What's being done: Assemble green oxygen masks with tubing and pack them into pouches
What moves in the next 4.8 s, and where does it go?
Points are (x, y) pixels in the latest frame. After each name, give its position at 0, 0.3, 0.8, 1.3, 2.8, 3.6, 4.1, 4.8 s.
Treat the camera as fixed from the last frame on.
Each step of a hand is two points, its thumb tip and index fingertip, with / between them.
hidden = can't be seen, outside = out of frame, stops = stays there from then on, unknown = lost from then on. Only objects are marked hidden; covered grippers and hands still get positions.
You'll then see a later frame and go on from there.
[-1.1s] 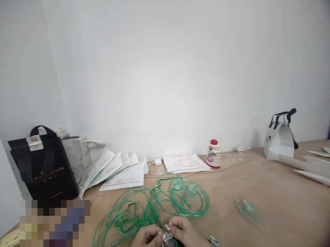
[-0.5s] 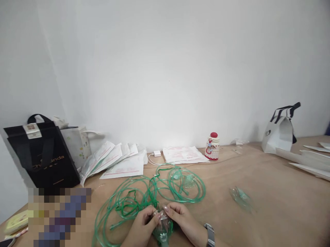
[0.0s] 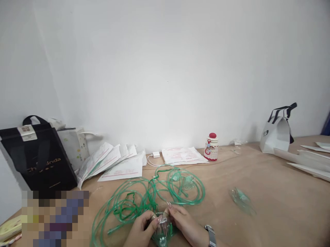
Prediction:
clear green oxygen mask: (163, 228) (164, 228) (163, 230) (167, 229) (165, 233) (163, 231) (168, 232) (168, 224)
left hand: (160, 217)/(154, 228) (163, 215)/(157, 227) (162, 214)/(157, 226) (165, 215)/(161, 226) (164, 217)/(158, 229) (163, 216)/(160, 228) (166, 215)/(165, 228) (159, 212)/(161, 224)
right hand: (168, 203)/(166, 220) (172, 201)/(168, 221) (166, 210)/(166, 221) (166, 210)/(170, 219) (162, 226)/(171, 226) (167, 211)/(168, 221) (169, 213)/(171, 219) (171, 205)/(175, 215)

